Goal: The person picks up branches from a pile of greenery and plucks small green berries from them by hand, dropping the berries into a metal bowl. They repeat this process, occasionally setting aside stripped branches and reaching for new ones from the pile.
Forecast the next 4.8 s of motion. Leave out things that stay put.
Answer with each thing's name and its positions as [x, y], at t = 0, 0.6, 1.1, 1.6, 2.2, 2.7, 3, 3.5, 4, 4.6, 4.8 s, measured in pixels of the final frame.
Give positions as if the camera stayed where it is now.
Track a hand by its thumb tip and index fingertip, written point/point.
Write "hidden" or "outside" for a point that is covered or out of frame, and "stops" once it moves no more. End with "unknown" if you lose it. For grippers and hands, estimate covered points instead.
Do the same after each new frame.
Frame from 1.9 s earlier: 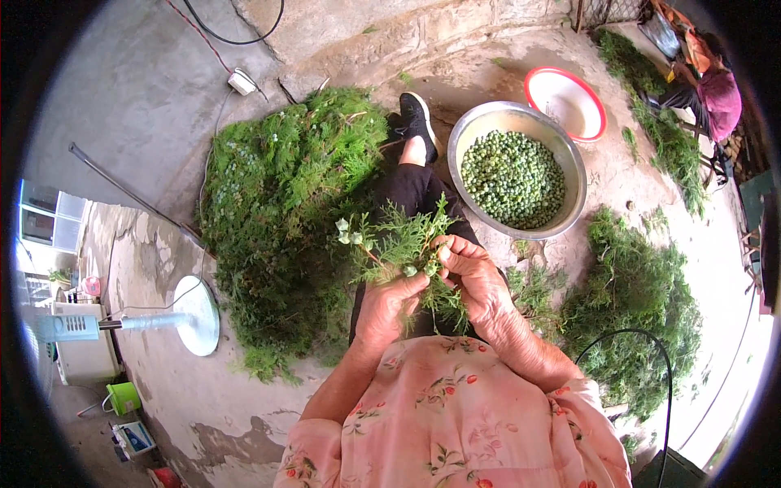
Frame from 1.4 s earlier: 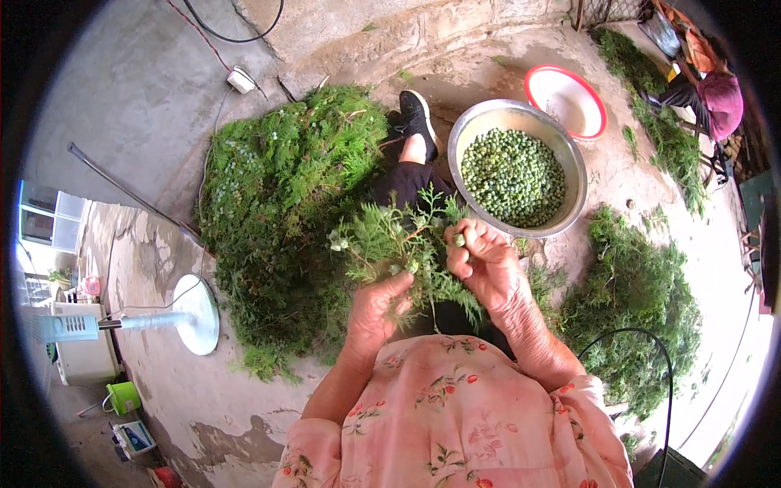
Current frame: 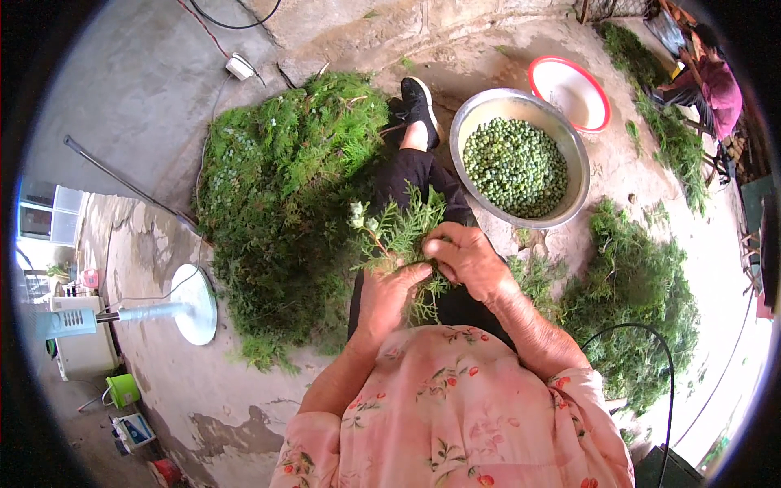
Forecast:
green cypress branch with berries: [400, 242] [428, 238] [435, 255] [431, 262] [433, 257] [431, 257] [430, 258] [443, 251] [447, 266] [446, 288] [449, 279]
left hand: [425, 269]/[422, 262] [425, 266]/[427, 262] [429, 264]/[430, 255] [420, 270]/[423, 263] [414, 271]/[415, 262] [413, 268]/[422, 259] [412, 269]/[422, 261] [427, 271]/[430, 267] [441, 281]/[440, 285] [442, 295]/[439, 292] [440, 298]/[440, 295]
right hand: [427, 243]/[430, 245] [563, 163]/[548, 157] [458, 239]/[435, 219] [486, 214]/[472, 204] [534, 165]/[532, 157] [463, 248]/[444, 222] [459, 245]/[445, 233] [483, 202]/[482, 193] [540, 169]/[535, 159] [428, 244]/[441, 231] [456, 204]/[463, 208]

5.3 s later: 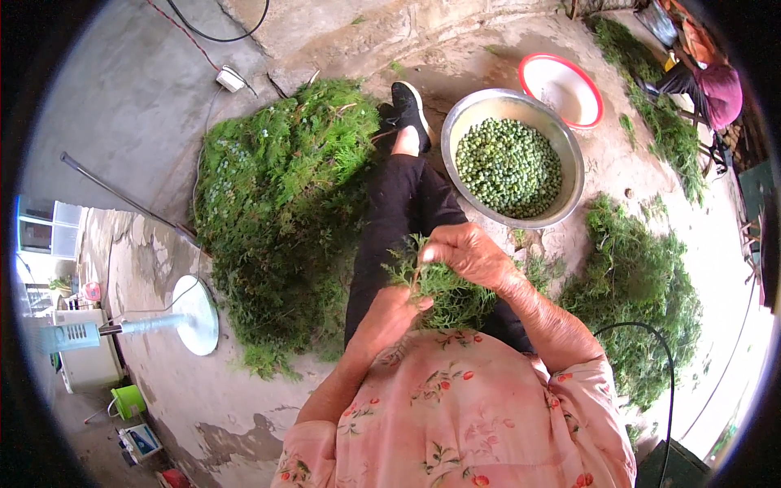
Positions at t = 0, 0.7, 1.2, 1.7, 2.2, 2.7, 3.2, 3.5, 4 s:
green cypress branch with berries: [442, 290] [443, 287] [412, 251] [414, 255] [421, 265] [421, 266] [426, 256] [417, 253] [401, 226]
left hand: [427, 303]/[420, 302] [430, 302]/[425, 303] [398, 272]/[400, 264] [395, 281]/[398, 274] [398, 282]/[398, 271] [403, 278]/[401, 265] [416, 277]/[410, 260] [407, 276]/[400, 263] [395, 256]/[391, 248]
right hand: [425, 247]/[433, 250] [440, 245]/[434, 243] [550, 160]/[556, 144] [491, 194]/[484, 189] [469, 234]/[432, 228] [448, 246]/[439, 233] [454, 218]/[451, 213] [487, 190]/[482, 183] [569, 151]/[570, 135]

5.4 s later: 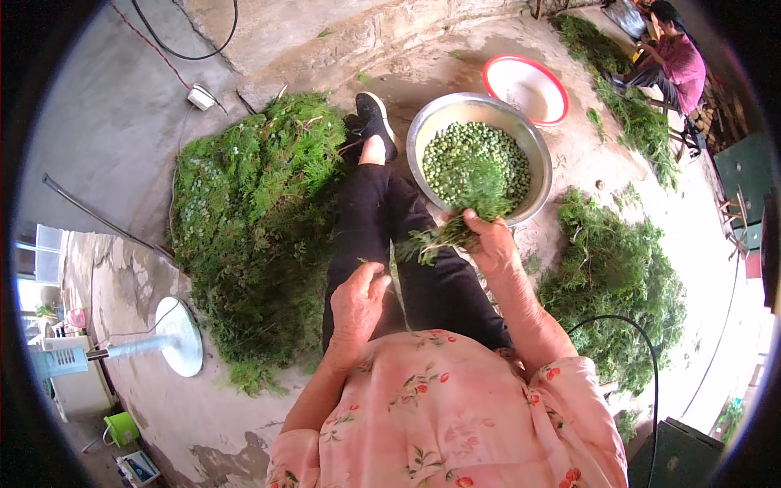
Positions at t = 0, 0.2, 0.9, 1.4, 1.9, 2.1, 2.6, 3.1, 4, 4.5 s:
green cypress branch with berries: [470, 207] [538, 220] hidden hidden hidden hidden hidden hidden hidden hidden
thin green cypress sprig with berries: hidden hidden hidden hidden hidden hidden hidden [356, 246] [286, 191] [263, 192]
left hand: [385, 278]/[379, 269] [404, 295]/[399, 288] [434, 324]/[427, 319] [443, 350]/[426, 344] [423, 354]/[404, 358] [417, 355]/[402, 353] [267, 222]/[264, 215] [203, 225]/[207, 220] [241, 221]/[229, 214] [252, 205]/[248, 205]
right hand: [471, 209]/[467, 200] [538, 220]/[537, 213] [477, 213]/[469, 211] [364, 226]/[359, 222] [401, 212]/[394, 211] [395, 208]/[388, 207] [374, 213]/[372, 212] [361, 256]/[368, 241] [305, 202]/[302, 198] [270, 182]/[269, 166]

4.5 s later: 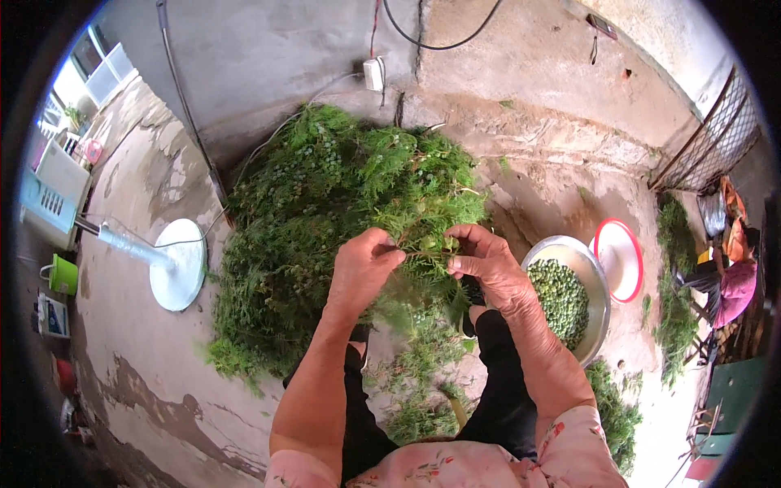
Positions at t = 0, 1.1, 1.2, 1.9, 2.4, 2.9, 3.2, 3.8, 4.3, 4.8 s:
thin green cypress sprig with berries: [425, 256] [456, 239] [459, 238] [469, 243] [468, 249] [457, 252] [453, 253] [450, 254] [457, 258] [449, 266]
left hand: [402, 257]/[391, 249] [437, 250]/[431, 243] [443, 251]/[436, 243] [457, 258]/[453, 251] [442, 254]/[434, 245] [432, 253]/[442, 241] [433, 252]/[439, 240] [431, 260]/[437, 250] stops
right hand: [450, 261]/[448, 236] [490, 219]/[491, 213] [494, 217]/[494, 211] [519, 211]/[521, 206] [541, 205]/[540, 199] [471, 233]/[470, 222] [464, 242]/[464, 232] [472, 239]/[472, 228] [473, 237]/[467, 224] [451, 258]/[446, 245]

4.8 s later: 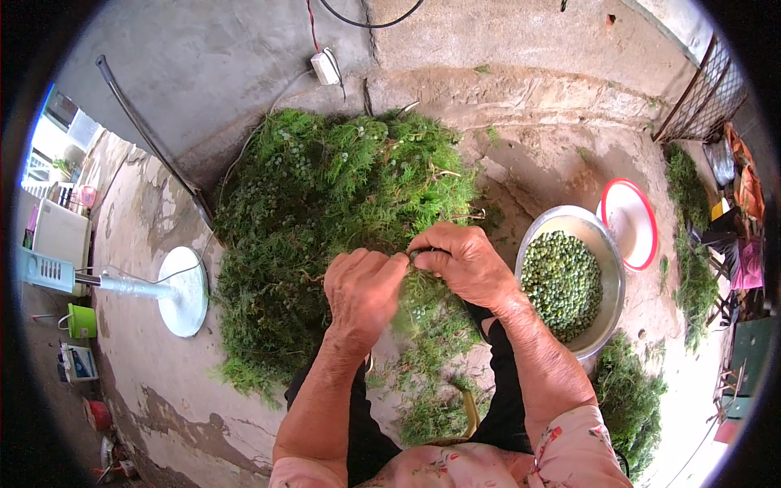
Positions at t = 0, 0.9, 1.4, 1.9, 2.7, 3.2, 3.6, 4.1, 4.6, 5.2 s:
thin green cypress sprig with berries: [417, 273] [423, 270] [419, 272] [416, 256] [418, 267] [433, 238] [427, 226] [430, 234] [424, 238] [438, 233]
left hand: [397, 270]/[401, 260] [392, 267]/[400, 253] [392, 262]/[403, 243] [382, 256]/[380, 223] [411, 271]/[416, 234] [393, 251]/[387, 240] [395, 239]/[389, 226] [409, 240]/[405, 237] [412, 247]/[412, 244] [436, 250]/[435, 247]
right hand: [418, 265]/[411, 250] [439, 239]/[439, 231] [426, 264]/[418, 250] [462, 205]/[456, 201] [414, 266]/[412, 247] [548, 207]/[546, 196] [605, 241]/[607, 231] [466, 241]/[473, 220] [428, 250]/[434, 233] [463, 234]/[457, 242]

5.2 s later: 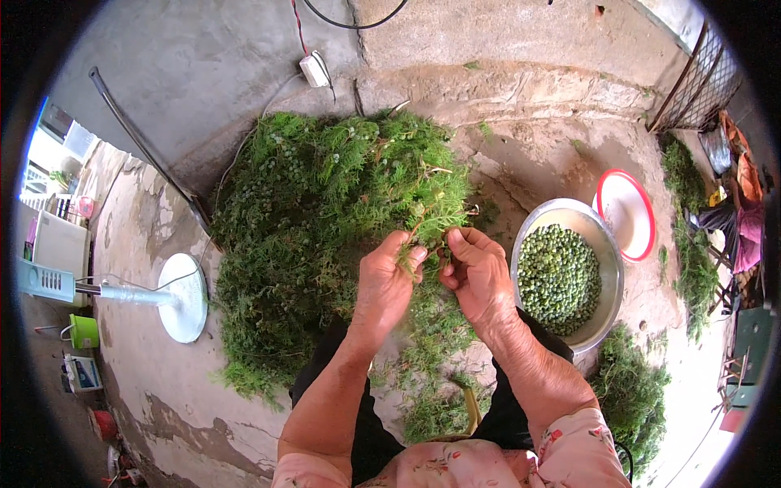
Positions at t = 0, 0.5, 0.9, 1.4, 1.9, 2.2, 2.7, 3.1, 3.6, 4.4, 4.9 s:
thin green cypress sprig with berries: [427, 229] [430, 232] [427, 246] [424, 269] [428, 286] [423, 292] [433, 290] [422, 272] [418, 258] [406, 228] [391, 223]
left hand: [425, 247]/[425, 244] [430, 254]/[424, 251] [401, 252]/[399, 258] [405, 254]/[404, 260] [418, 271]/[410, 277] [411, 270]/[404, 270] [424, 262]/[417, 266] [399, 253]/[395, 254] [399, 255]/[393, 248] [387, 239]/[375, 230] [353, 225]/[361, 227]
right hand: [451, 229]/[446, 238] [454, 231]/[451, 236] [542, 187]/[533, 193] [454, 210]/[442, 221] [465, 207]/[465, 210] [468, 209]/[461, 208] [432, 225]/[431, 230] [507, 180]/[498, 192] [414, 269]/[414, 252] [529, 184]/[514, 190] [604, 222]/[604, 223]

